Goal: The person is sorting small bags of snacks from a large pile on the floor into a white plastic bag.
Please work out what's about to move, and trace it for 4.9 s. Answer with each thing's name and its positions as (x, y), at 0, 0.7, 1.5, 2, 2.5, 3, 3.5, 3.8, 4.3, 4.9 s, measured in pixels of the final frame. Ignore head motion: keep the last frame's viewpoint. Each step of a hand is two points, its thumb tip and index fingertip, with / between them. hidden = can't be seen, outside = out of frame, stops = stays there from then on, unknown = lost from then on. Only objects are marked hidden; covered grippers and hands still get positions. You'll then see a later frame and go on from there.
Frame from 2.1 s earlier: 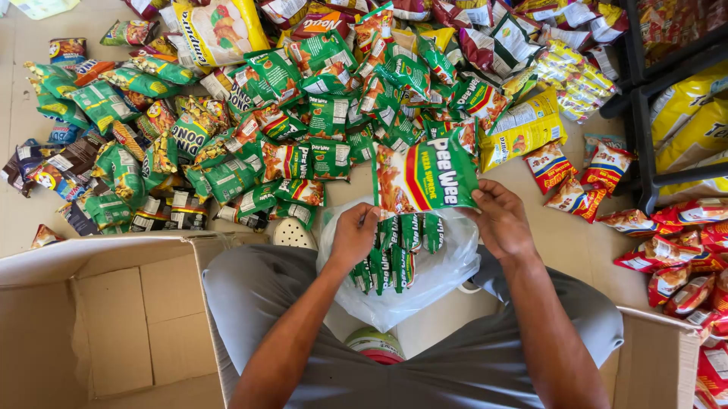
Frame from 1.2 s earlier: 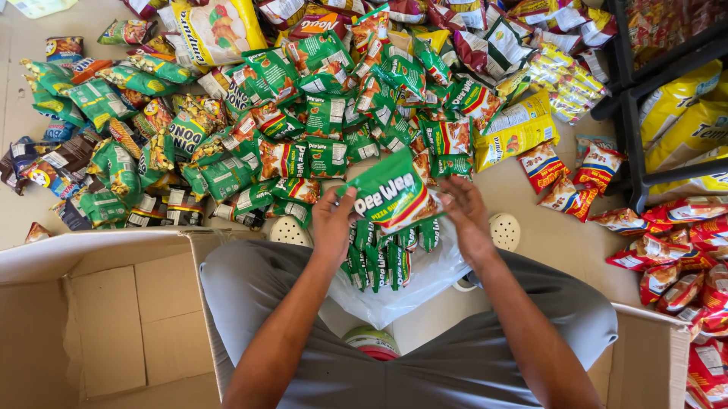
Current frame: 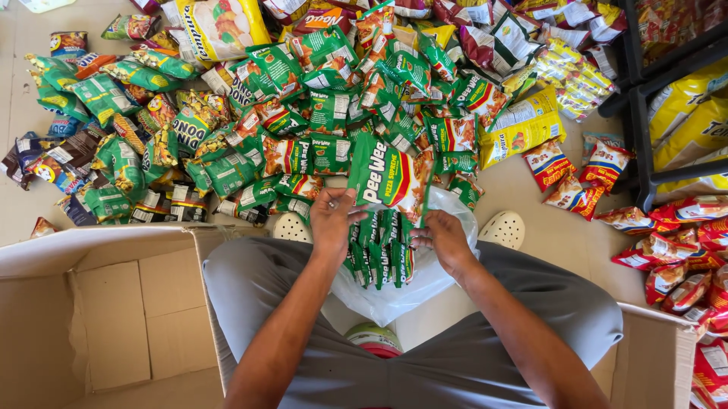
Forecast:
green Pee Wee snack packet: (390, 178) (419, 198) (409, 268) (414, 256) (419, 247) (423, 250) (421, 253) (417, 254) (418, 253) (415, 264)
white plastic bag: (400, 261) (400, 261) (395, 251) (394, 246) (392, 248) (389, 258) stops
left hand: (351, 192)/(350, 194) (380, 213)/(374, 184) (411, 255)/(404, 254) (421, 248)/(406, 244) (429, 251)/(412, 241) (433, 253)/(411, 244) (428, 262)/(415, 263) (423, 261)/(410, 261) (428, 260)/(411, 261) (420, 252)/(411, 242)
right hand: (427, 214)/(422, 220) (452, 200)/(445, 179) (441, 278)/(432, 263) (443, 288)/(443, 284) (433, 285)/(439, 282) (431, 256)/(440, 253) (428, 238)/(440, 221) (429, 238)/(439, 226) (429, 237)/(443, 227) (425, 240)/(437, 231)

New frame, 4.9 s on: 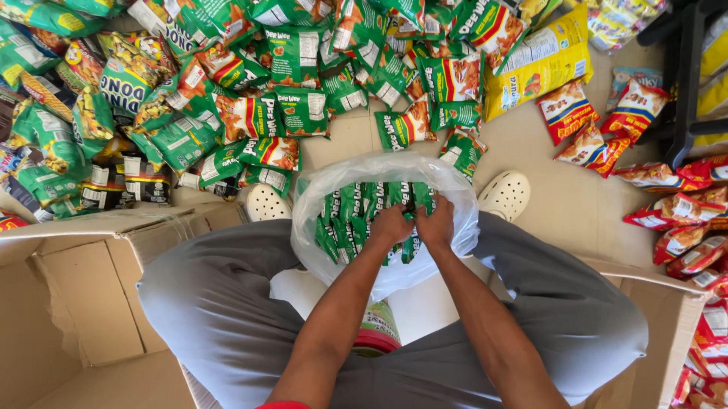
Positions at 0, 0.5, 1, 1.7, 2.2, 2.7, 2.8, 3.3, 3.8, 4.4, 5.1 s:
green Pee Wee snack packet: (301, 112) (301, 112) (315, 118) (311, 108) (343, 111) (379, 188) (380, 194) (414, 177) (388, 152) (374, 155) (392, 176)
left hand: (414, 222)/(405, 208) (333, 113)/(329, 112) (293, 106)/(276, 104) (291, 91)/(270, 100) (283, 108)/(276, 76) (325, 173)/(330, 165) (322, 172)/(330, 174) (350, 185)/(352, 180) (325, 175)/(336, 174) (311, 173)/(319, 171) (329, 180)/(338, 184)
right hand: (421, 208)/(435, 196) (390, 130)/(393, 128) (339, 94)/(342, 99) (331, 90)/(331, 96) (420, 136)/(404, 136) (438, 194)/(424, 187) (441, 195)/(432, 191) (479, 179)/(470, 170) (436, 194)/(428, 183) (457, 201)/(465, 202) (477, 183)/(456, 175)

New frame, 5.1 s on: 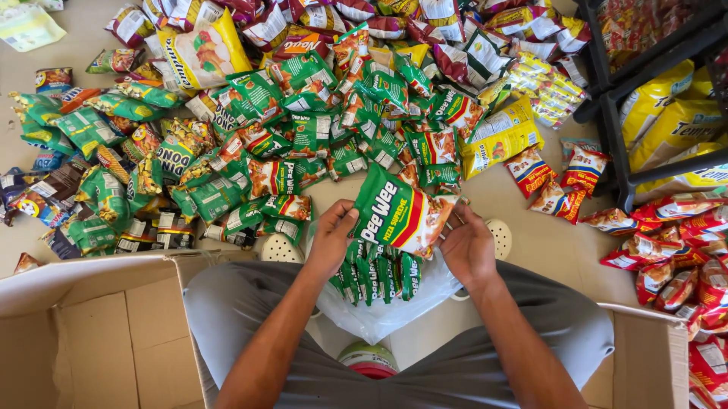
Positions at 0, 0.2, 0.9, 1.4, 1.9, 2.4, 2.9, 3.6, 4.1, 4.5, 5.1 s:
green Pee Wee snack packet: (402, 214) (404, 220) (393, 233) (406, 235) (407, 248) (422, 258) (425, 253) (422, 257) (423, 258) (424, 262) (423, 265)
white plastic bag: (381, 277) (381, 277) (381, 277) (381, 277) (383, 273) (378, 273) (379, 268) (377, 263) (385, 268) stops
left hand: (357, 211)/(364, 214) (360, 217)/(366, 218) (346, 203)/(346, 207) (397, 243)/(391, 221) (402, 259)/(399, 244) (423, 267)/(416, 254) (435, 273)/(419, 260) (427, 277)/(420, 282) (422, 260)/(411, 267) (405, 241)/(395, 236) (403, 291)/(398, 289)
right hand: (468, 209)/(452, 204) (460, 213)/(454, 204) (451, 215)/(448, 209) (452, 209)/(442, 203) (449, 251)/(488, 244) (457, 282)/(466, 272) (460, 273)/(466, 273) (431, 235)/(444, 229) (430, 241)/(441, 224) (417, 264)/(440, 257) (427, 279)/(434, 268)

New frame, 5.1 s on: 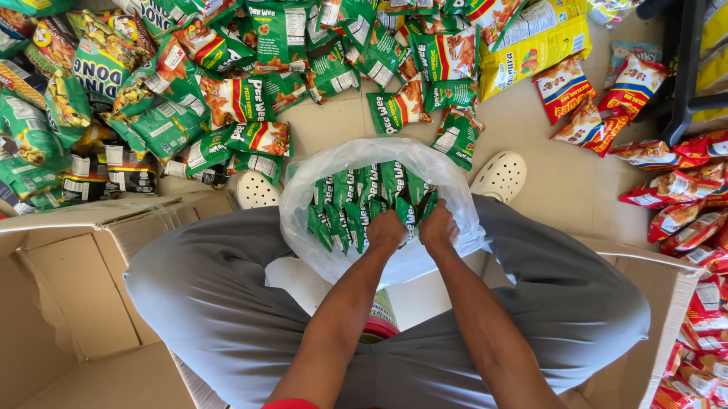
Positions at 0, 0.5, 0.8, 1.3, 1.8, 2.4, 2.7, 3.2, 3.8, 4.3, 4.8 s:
green Pee Wee snack packet: (425, 207) (426, 207) (423, 208) (426, 206) (423, 199) (415, 212) (409, 220) (409, 220) (409, 220) hidden hidden
green Pee Wee snack packet: (346, 15) (346, 15) (346, 15) (346, 15) (346, 15) (346, 15) (346, 15) (338, 17) (343, 8) (365, 228) (389, 181)
white plastic bag: (379, 211) (378, 211) (377, 210) (381, 211) (379, 211) (376, 226) stops
left hand: (400, 231)/(395, 227) (422, 194)/(409, 195) (418, 184)/(416, 185) (426, 188)/(422, 188) (419, 188)/(412, 186) (414, 166)/(397, 175) (332, 61)/(328, 70) (337, 48)/(312, 29) (317, 2)/outside (358, 179)/(352, 156) (366, 217)/(363, 215)
right hand: (428, 218)/(438, 205) (427, 220)/(430, 203) (426, 225)/(423, 206) (424, 217)/(423, 205) (416, 211)/(419, 200) (398, 181)/(402, 184) (370, 88)/(371, 79) (352, 29)/(354, 40) (348, 34)/outside (400, 175)/(396, 166) (447, 159)/(447, 153)

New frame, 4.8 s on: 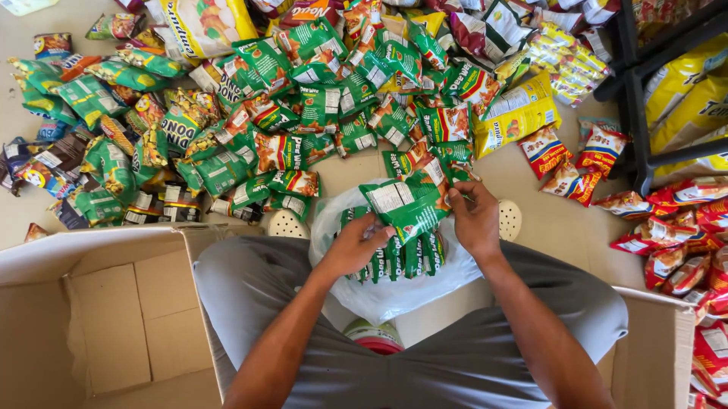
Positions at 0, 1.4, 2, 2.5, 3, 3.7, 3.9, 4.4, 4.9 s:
green Pee Wee snack packet: (411, 202) (404, 217) (413, 214) (404, 256) (443, 238) (441, 231) (442, 229) stops
white plastic bag: (394, 254) (394, 254) (394, 254) (393, 249) (392, 243) (384, 236) stops
left hand: (392, 234)/(387, 236) (379, 252)/(405, 217) (386, 242)/(398, 206) (402, 259)/(399, 252) (449, 236)/(425, 225) (450, 242)/(435, 236) stops
right hand: (452, 191)/(452, 188) (441, 203)/(431, 195) (459, 185)/(460, 180) (474, 233)/(480, 229) (472, 237)/(480, 229) (459, 228)/(465, 226) (460, 227)/(465, 222) (449, 222)/(467, 221) (451, 224)/(465, 220)

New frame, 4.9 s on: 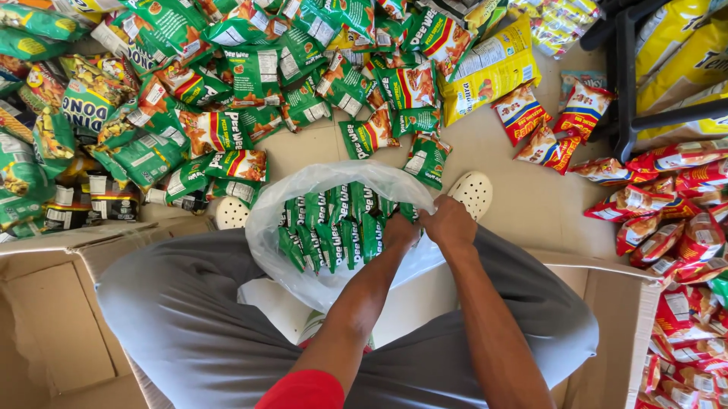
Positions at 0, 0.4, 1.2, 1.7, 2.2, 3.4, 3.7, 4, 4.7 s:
green Pee Wee snack packet: (407, 215) (405, 220) (401, 232) (402, 233) (402, 233) (402, 233) (402, 233) (402, 233) hidden
white plastic bag: (344, 233) (343, 233) (346, 229) (353, 231) (349, 235) (358, 236) (363, 248) stops
left hand: (421, 222)/(405, 222) (419, 203)/(406, 203) (413, 187)/(404, 187) (433, 256)/(415, 223) (430, 308)/(421, 251) (426, 276)/(417, 273) (410, 244)/(409, 244) (328, 125)/(334, 115) (256, 181)/(259, 198)
right hand: (420, 213)/(437, 206) (429, 207)/(433, 209) (424, 209)/(433, 208) (454, 194)/(447, 204) (443, 230)/(456, 216) (418, 233)/(461, 211) (456, 166)/(462, 171) (447, 159)/(454, 160) (254, 189)/(255, 175)

